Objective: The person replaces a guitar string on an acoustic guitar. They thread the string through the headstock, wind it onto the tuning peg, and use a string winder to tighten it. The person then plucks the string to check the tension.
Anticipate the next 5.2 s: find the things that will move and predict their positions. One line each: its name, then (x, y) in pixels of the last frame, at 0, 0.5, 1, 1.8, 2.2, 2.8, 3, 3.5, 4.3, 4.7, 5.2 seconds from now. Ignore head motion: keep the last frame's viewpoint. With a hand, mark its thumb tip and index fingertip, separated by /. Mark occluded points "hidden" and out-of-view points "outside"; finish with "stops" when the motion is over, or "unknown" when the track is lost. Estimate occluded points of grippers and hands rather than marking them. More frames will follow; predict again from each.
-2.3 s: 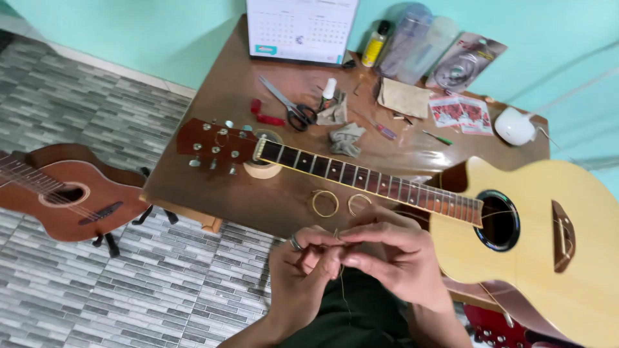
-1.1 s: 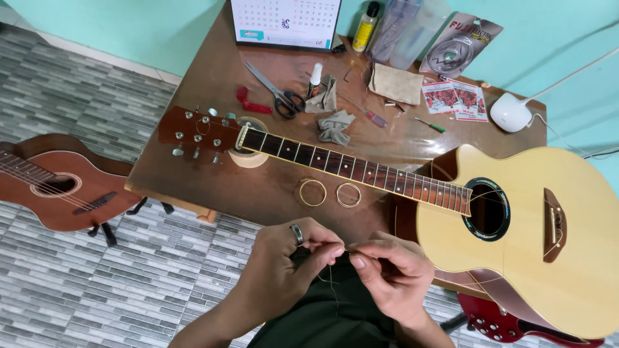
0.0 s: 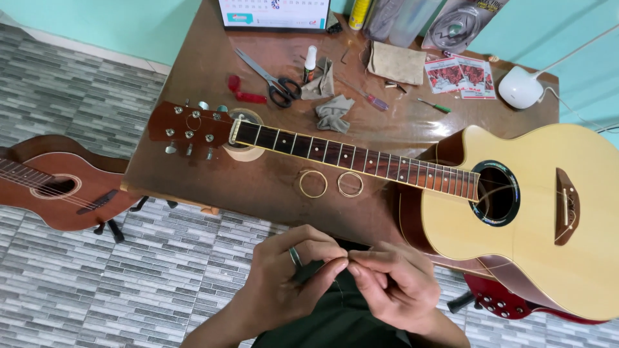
thin metal guitar string: (347, 259) (357, 265) (366, 262) (367, 261) (370, 264) (371, 273) (371, 272) (369, 276) (360, 259) (366, 262) (370, 269)
left hand: (343, 261)/(343, 258) (365, 285)/(358, 257) (361, 263)/(364, 259) (361, 263)/(361, 260) (364, 268)/(364, 266) (370, 274)/(370, 268) (367, 272)/(370, 276) (369, 288)/(371, 267) (352, 265)/(357, 260) (361, 275)/(365, 256) (372, 277)/(368, 281)
right hand: (350, 267)/(352, 257) (361, 267)/(364, 273) (362, 260)/(374, 271) (365, 263)/(371, 265) (369, 260)/(375, 269) (367, 274)/(376, 269) (370, 274)/(378, 273) (370, 282)/(378, 276) (360, 264)/(363, 267) (371, 265)/(372, 258) (377, 275)/(394, 283)

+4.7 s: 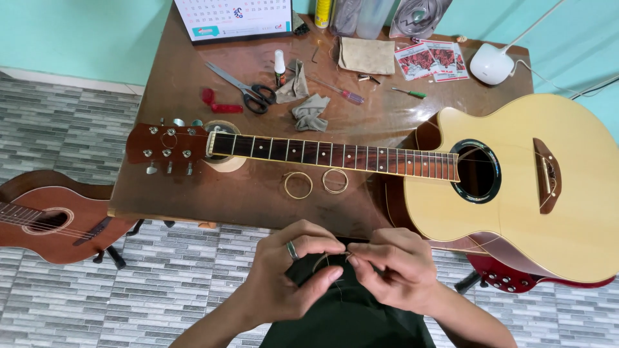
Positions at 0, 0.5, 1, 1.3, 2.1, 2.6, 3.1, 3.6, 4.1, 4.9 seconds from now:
thin metal guitar string: (344, 254) (350, 261) (345, 260) (345, 256) (353, 271) (359, 277) (345, 282) (341, 250) stops
left hand: (339, 268)/(341, 248) (350, 269)/(347, 272) (326, 293)/(338, 277) (334, 285)/(331, 276) (344, 268)/(340, 274) (351, 274)/(351, 276) (341, 283)/(338, 283) (322, 253)/(331, 248) (321, 251)/(330, 247) (336, 245)/(337, 248)
right hand: (351, 257)/(351, 249) (358, 266)/(377, 271) (347, 263)/(370, 268) (352, 258)/(356, 264) (357, 274)/(367, 276) (363, 279)/(369, 280) (354, 290)/(353, 287) (352, 250)/(372, 257) (346, 247)/(351, 259) (353, 248)/(357, 257)

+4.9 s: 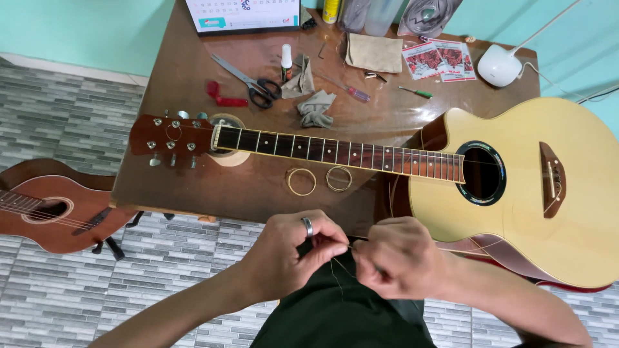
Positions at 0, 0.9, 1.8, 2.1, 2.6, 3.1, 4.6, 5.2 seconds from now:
thin metal guitar string: (349, 247) (359, 258) (323, 242) (269, 204) (203, 158) (156, 124) (166, 124) (164, 124)
left hand: (342, 245)/(344, 247) (352, 254)/(352, 257) (313, 244)/(322, 237) unknown
right hand: (361, 248)/(364, 257) (367, 257)/(379, 271) (330, 250)/(320, 247) (191, 208)/(173, 193) (212, 122)/(217, 118) (160, 118)/(160, 120) (175, 127)/(168, 125) (179, 127)/(183, 131)

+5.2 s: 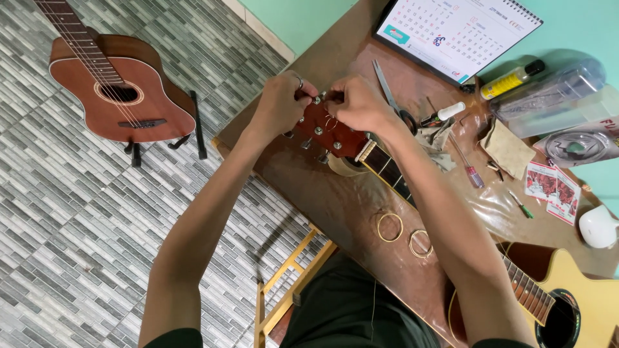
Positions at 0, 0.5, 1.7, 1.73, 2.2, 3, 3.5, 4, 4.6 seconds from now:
thin metal guitar string: (322, 98) (320, 99) (329, 105) (328, 104) (328, 102) (321, 103) (330, 114) stops
left hand: (309, 100)/(317, 97) (312, 101)/(315, 96) (317, 92)/(314, 94) (316, 92)/(314, 94) (321, 94)/(315, 82) (326, 88)/(323, 65) (317, 84)/(317, 77) (320, 86)/(312, 86) (323, 88)/(317, 89)
right hand: (331, 108)/(332, 114) (325, 101)/(322, 100) (341, 111)/(336, 111) (342, 109)/(336, 108) (340, 104)/(333, 106) (320, 120)/(311, 116) (343, 134)/(342, 122) (329, 129)/(334, 126) (346, 132)/(341, 129)

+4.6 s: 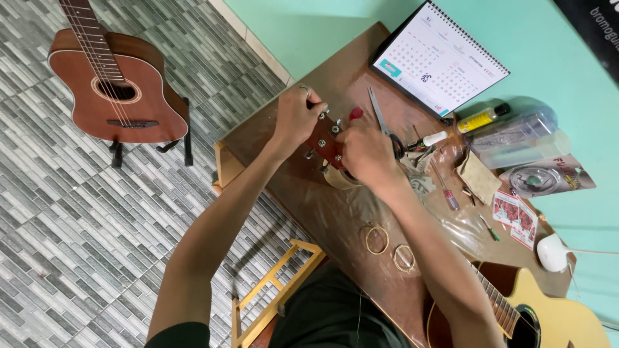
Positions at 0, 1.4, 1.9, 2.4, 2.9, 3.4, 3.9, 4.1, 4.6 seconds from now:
thin metal guitar string: (331, 128) (345, 137) (386, 178) (404, 202) (331, 134) stops
red plastic string winder: (356, 114) (356, 114) (356, 114) (356, 114) (356, 114) (349, 106) (336, 102) (334, 103) (327, 109)
left hand: (326, 106)/(321, 106) (320, 94)/(319, 97) (312, 85)/(306, 88) unknown
right hand: (346, 147)/(341, 144) (393, 178)/(379, 174) (420, 228)/(431, 207) (470, 290)/(494, 280) (373, 132)/(370, 130) (358, 115)/(359, 110) (342, 105)/(338, 95) (338, 108)/(334, 98) (339, 113)/(333, 112)

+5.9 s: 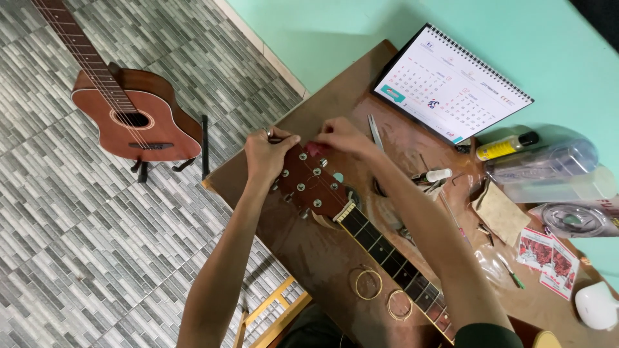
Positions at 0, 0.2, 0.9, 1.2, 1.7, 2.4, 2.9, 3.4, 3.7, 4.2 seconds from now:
left hand: (298, 138)/(294, 139) (300, 138)/(295, 139) (300, 154)/(293, 156) (297, 163)/(290, 167) (295, 162)/(287, 166) (293, 152)/(288, 155) (292, 147)/(287, 150) stops
right hand: (315, 135)/(322, 140) (311, 124)/(317, 130) (307, 120)/(316, 125) (309, 133)/(319, 138) (309, 127)/(317, 130) (318, 133)/(325, 134) (319, 138)/(326, 137) (318, 138)/(323, 138) (316, 130)/(325, 130) (319, 136)/(327, 135)

